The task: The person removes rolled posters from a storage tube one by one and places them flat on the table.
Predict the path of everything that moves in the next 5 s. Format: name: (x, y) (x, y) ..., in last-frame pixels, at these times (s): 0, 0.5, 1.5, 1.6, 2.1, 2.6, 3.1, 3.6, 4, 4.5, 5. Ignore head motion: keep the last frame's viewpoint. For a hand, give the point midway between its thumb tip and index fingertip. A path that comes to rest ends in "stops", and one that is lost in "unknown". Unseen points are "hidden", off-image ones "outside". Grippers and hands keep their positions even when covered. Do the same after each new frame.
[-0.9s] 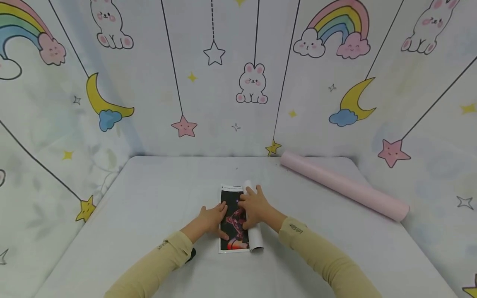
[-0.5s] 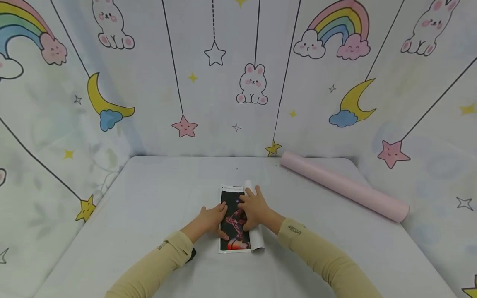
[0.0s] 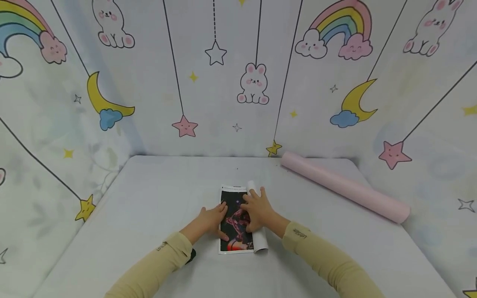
poster with two dark photos: (241, 219) (243, 219) (244, 219) (244, 218) (246, 218) (249, 218) stops
right hand: (245, 218) (250, 218) (265, 218) (266, 218) (275, 220) (287, 220) stops

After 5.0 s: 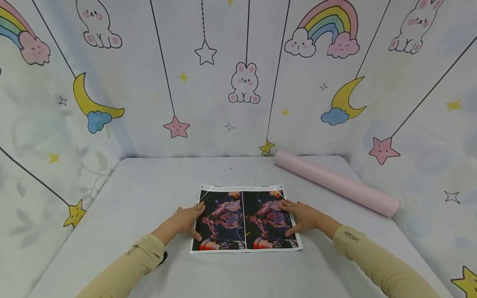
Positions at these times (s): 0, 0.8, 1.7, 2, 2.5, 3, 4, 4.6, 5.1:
poster with two dark photos: (244, 219) (243, 213) stops
left hand: (204, 224) (213, 225) (227, 234) (225, 229) (220, 229) (221, 230) (223, 236) stops
right hand: (283, 221) (280, 223) (269, 238) (264, 244) (256, 238) (259, 208) (261, 192) unknown

